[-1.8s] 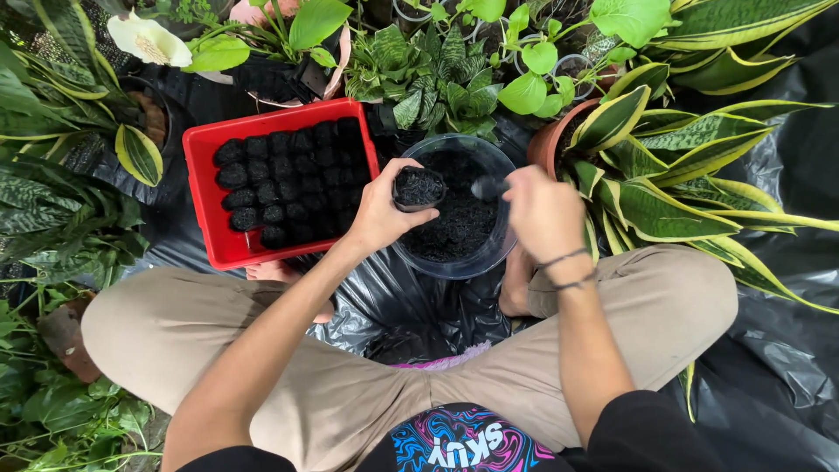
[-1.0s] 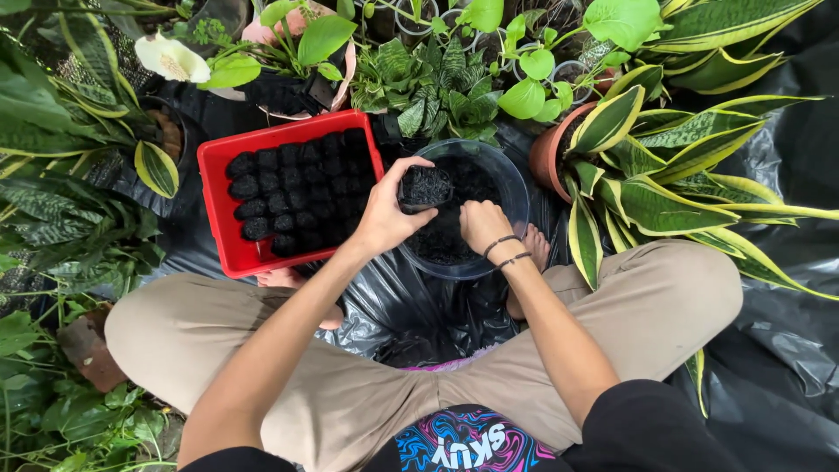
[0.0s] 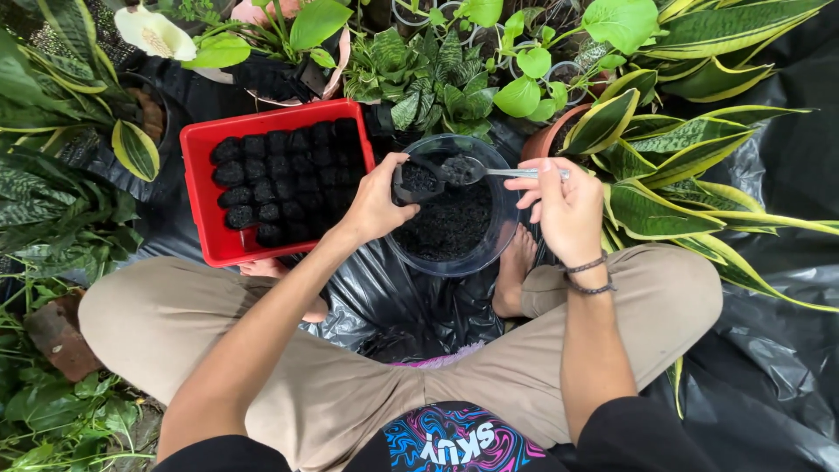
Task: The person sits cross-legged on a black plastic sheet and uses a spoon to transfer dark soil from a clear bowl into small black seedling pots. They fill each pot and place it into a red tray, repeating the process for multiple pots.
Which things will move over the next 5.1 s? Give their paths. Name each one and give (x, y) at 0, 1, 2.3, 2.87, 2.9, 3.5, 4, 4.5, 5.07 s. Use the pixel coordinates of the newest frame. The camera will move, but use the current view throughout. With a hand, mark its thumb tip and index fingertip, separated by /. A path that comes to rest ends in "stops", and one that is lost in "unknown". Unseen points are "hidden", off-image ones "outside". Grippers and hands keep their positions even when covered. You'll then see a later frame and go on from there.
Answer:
metal spoon: (498, 172) (452, 179) (466, 181) (470, 181) (471, 181) (471, 184) (469, 188) (467, 186) (475, 192)
left hand: (418, 210)/(409, 160) (434, 213)/(421, 156) (434, 214)/(418, 147) (431, 207)/(414, 153) (430, 206)/(414, 153) (432, 205)/(414, 156) (434, 213)/(422, 157) (436, 223)/(428, 158) (441, 216)/(420, 154)
right hand: (549, 164)/(522, 168) (494, 189)/(471, 185) (510, 174)/(482, 178) (513, 175)/(486, 178) (516, 174)/(489, 178) (515, 175)/(488, 180) (516, 178)/(487, 184) (518, 178)/(489, 184) (528, 170)/(508, 177)

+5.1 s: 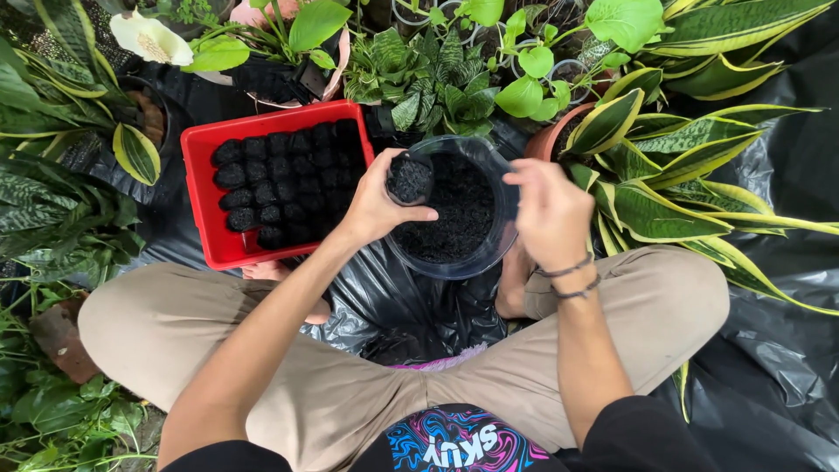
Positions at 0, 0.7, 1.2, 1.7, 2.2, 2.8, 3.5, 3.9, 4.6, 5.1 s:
small black seedling pot: (410, 178) (401, 167) (408, 168) (402, 162) stops
metal spoon: (474, 193) (482, 197) hidden hidden hidden hidden hidden (430, 235) (445, 208) hidden
left hand: (441, 218)/(418, 156) (427, 203)/(406, 151) (427, 202)/(409, 146) (418, 190)/(401, 140) stops
right hand: (527, 171)/(507, 179) (484, 199)/(494, 207) (453, 202)/(459, 214) (436, 207)/(420, 208) (452, 216)/(448, 219) (451, 209)/(457, 216) (468, 243)/(493, 233) (440, 231)/(451, 233) (460, 209)/(475, 212) (461, 220)/(471, 220)

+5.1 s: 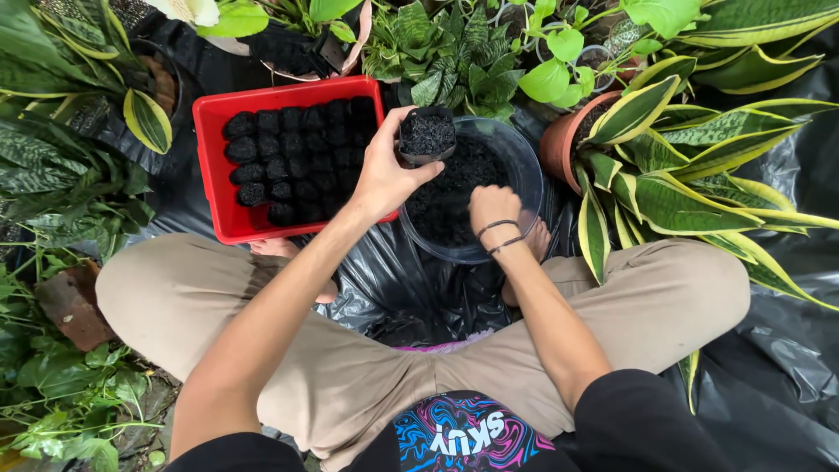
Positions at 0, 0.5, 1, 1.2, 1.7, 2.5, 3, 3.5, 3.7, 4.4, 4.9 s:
small black seedling pot: (426, 136) (425, 136) (424, 137) (428, 138) (431, 152) (452, 160) (446, 156) (445, 158) stops
metal spoon: hidden hidden hidden (447, 202) (479, 194) (486, 158) (499, 157) (501, 161) (502, 166) (499, 168) (505, 162)
left hand: (441, 166)/(426, 115) (439, 166)/(422, 114) (439, 167)/(424, 113) (440, 169)/(425, 113) (427, 178)/(425, 127) (463, 190)/(454, 140) (467, 185)/(453, 129) (455, 190)/(448, 122) (459, 199)/(452, 128) stops
right hand: (475, 204)/(485, 205) (473, 183)/(477, 185) (474, 194)/(477, 197) (460, 205)/(460, 204) (499, 191)/(492, 202) (509, 174)/(499, 171) (533, 183)/(515, 178) (534, 172)/(515, 173) (538, 169)/(520, 170) (539, 157)/(519, 161) (550, 152)/(528, 157)

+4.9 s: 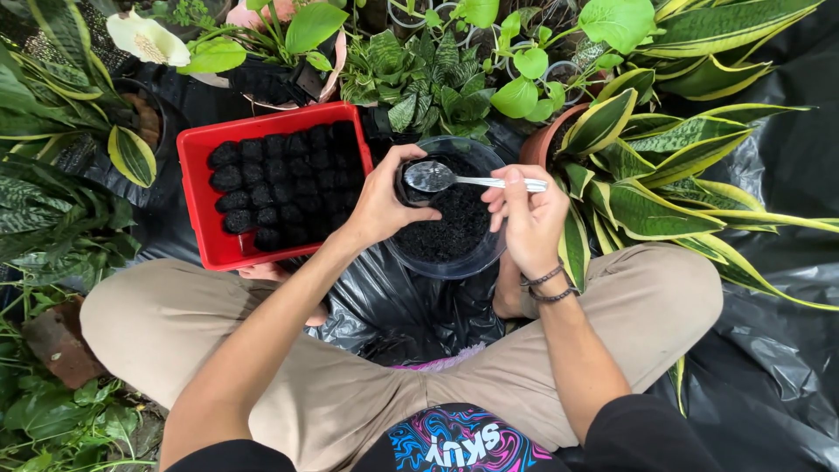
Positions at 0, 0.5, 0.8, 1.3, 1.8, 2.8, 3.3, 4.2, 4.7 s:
small black seedling pot: (419, 184) (418, 183) (417, 182) (418, 185) (420, 189) (422, 191) (420, 191) (415, 181) (410, 167)
metal spoon: (473, 180) (473, 177) (471, 178) (466, 183) (469, 183) (472, 184) (468, 189) (524, 156) (470, 180)
left hand: (439, 219)/(424, 154) (438, 214)/(418, 158) (437, 212)/(427, 157) (434, 218)/(423, 149) (440, 224)/(427, 157) (439, 225)/(431, 163) (441, 223)/(437, 168) (423, 205)/(415, 159) (433, 215)/(413, 142)
right hand: (514, 168)/(495, 174) (511, 169)/(493, 173) (506, 171)/(491, 175) (504, 175)/(486, 179) (514, 172)/(494, 178) (515, 167)/(496, 175) (507, 171)/(489, 180) (581, 148)/(562, 152) (473, 175)/(467, 175)

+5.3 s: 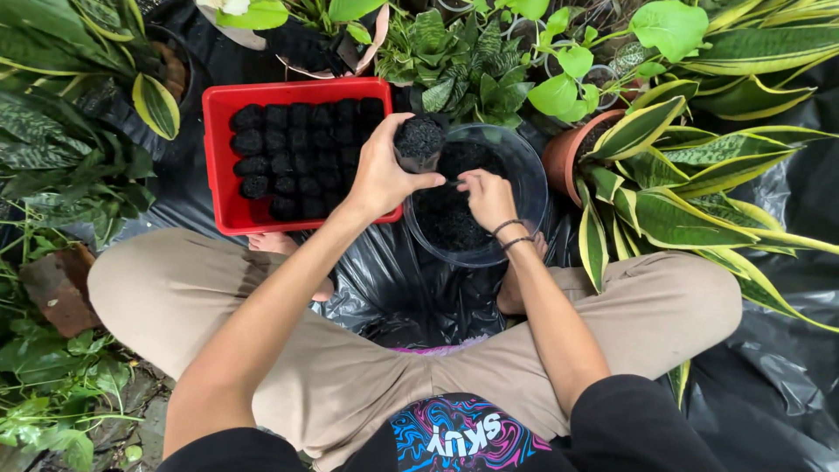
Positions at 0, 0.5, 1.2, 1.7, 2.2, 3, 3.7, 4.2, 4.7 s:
small black seedling pot: (419, 143) (423, 149) (458, 163) (456, 156) (457, 177) (458, 176) (459, 178) (456, 172) (453, 171)
metal spoon: (454, 182) (471, 182) (522, 159) (503, 156) (525, 172) (551, 167) (529, 168) (515, 170) (516, 169)
left hand: (442, 183)/(416, 117) (439, 187)/(419, 124) (461, 199)/(451, 141) (468, 189)/(450, 138) (464, 206)/(466, 154) (469, 215)/(473, 155) (472, 222)/(472, 147) (474, 208)/(462, 147) (471, 199)/(459, 149)
right hand: (471, 179)/(459, 180) (493, 170)/(478, 173) (562, 162)/(540, 159) (520, 187)/(502, 175) (570, 163)/(549, 164) (611, 156)/(588, 160) (582, 159)/(559, 161) (571, 159)/(548, 161) (572, 159)/(549, 161)

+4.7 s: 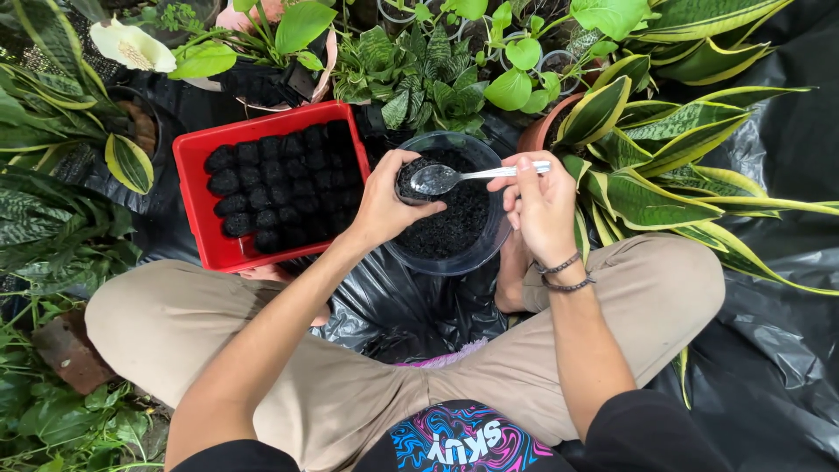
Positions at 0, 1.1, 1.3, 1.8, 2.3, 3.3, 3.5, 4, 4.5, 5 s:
metal spoon: (477, 174) (489, 163) (456, 175) (460, 171) (458, 174) (471, 177) (479, 175) (468, 180) (474, 175) (478, 171)
right hand: (528, 158)/(509, 162) (537, 160)/(518, 163) (489, 188)/(474, 190) (504, 186)/(482, 187) (500, 179)/(481, 181) (520, 161)/(501, 166) (528, 160)/(509, 164) (513, 162)/(494, 168) (522, 161)/(502, 166) (527, 158)/(508, 162)

